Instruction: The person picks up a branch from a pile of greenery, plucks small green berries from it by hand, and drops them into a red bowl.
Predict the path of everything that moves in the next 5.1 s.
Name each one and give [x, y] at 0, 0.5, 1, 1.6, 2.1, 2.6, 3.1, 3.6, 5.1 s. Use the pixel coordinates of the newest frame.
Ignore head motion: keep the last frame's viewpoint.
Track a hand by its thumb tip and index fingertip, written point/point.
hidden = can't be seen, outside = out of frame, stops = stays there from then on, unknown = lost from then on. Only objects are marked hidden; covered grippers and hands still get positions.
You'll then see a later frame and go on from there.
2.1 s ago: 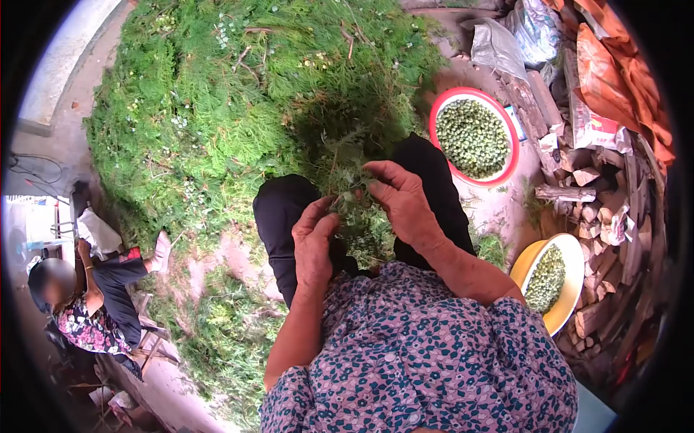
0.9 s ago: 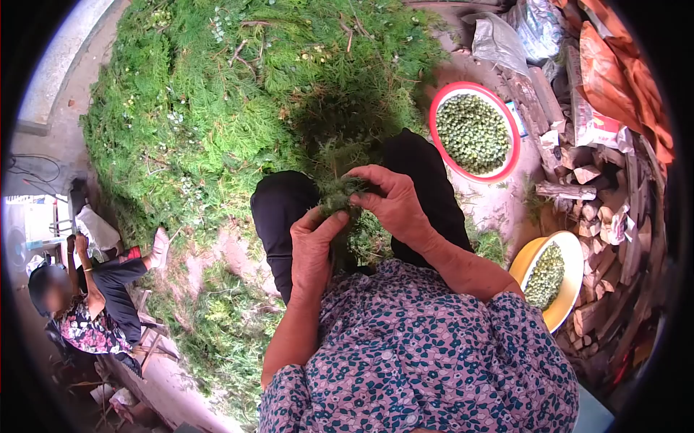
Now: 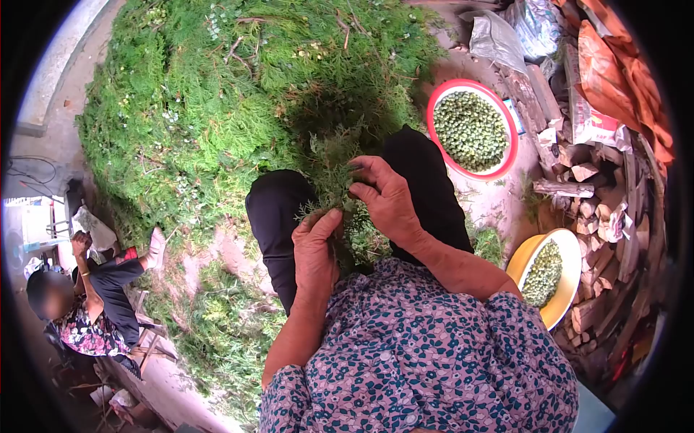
green cypress branch: [333, 182] [333, 181] [332, 182] [332, 175] [334, 170] [334, 170] [336, 174] [340, 176] [341, 169]
small green berries: hidden [371, 159] hidden hidden [368, 162] [367, 171] [366, 180] hidden hidden
left hand: [336, 212]/[334, 208] [329, 212]/[325, 211] [329, 212]/[326, 206] [336, 211]/[332, 203] [346, 223]/[341, 214] [345, 224]/[342, 216] [341, 222]/[338, 213] [344, 221]/[344, 214] [317, 198]/[342, 189]
right hand: [354, 186]/[352, 165] [372, 164]/[364, 151] [342, 209]/[339, 199] [358, 186]/[360, 181] [380, 158]/[373, 154] [355, 209]/[348, 198] [370, 187]/[359, 180] [359, 209]/[350, 200] [514, 108]/[511, 110]

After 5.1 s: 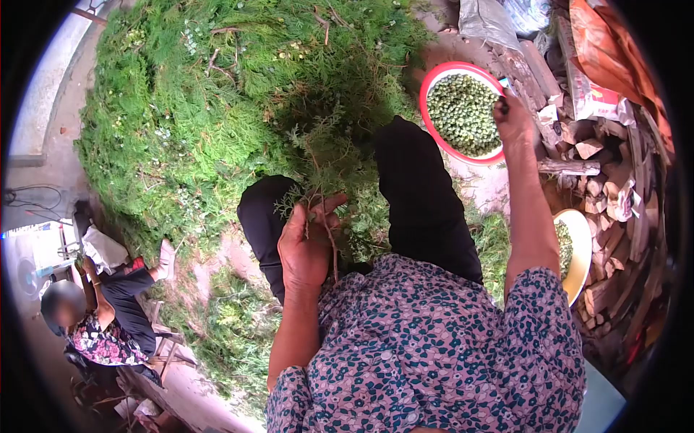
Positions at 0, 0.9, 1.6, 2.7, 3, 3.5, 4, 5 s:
green cypress branch: [323, 173] [325, 174] [330, 181] [321, 191] [313, 193] [313, 190] [317, 190] [301, 206]
left hand: [301, 205]/[327, 193] [326, 210]/[333, 206] [338, 216]/[342, 212] [288, 206]/[293, 212] [286, 208]/[293, 213] [287, 208]/[299, 211] [288, 203]/[300, 200] [263, 221]/[280, 217]
right hand: [507, 89]/[504, 90] [349, 208]/[338, 195] [351, 215]/[342, 205] [391, 158]/[382, 150] [335, 203]/[323, 180] [320, 220]/[313, 211] [321, 211]/[317, 201] [329, 212]/[324, 194]

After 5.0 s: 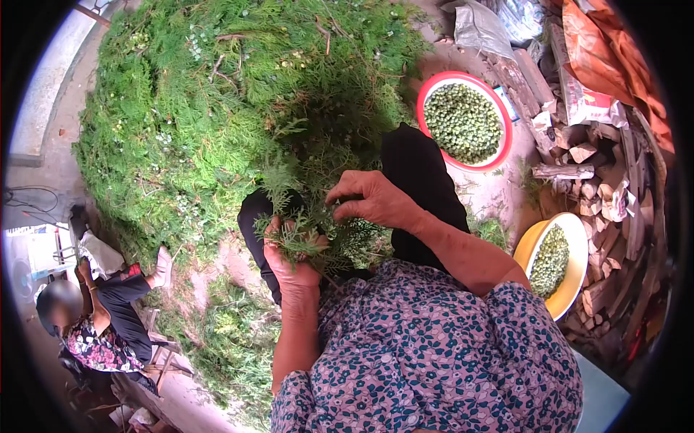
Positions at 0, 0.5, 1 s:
left hand: [268, 225]/[285, 221] [256, 231]/[274, 239] [264, 229]/[282, 232]
right hand: [335, 216]/[330, 199] [344, 187]/[338, 180] [334, 185]/[333, 189]

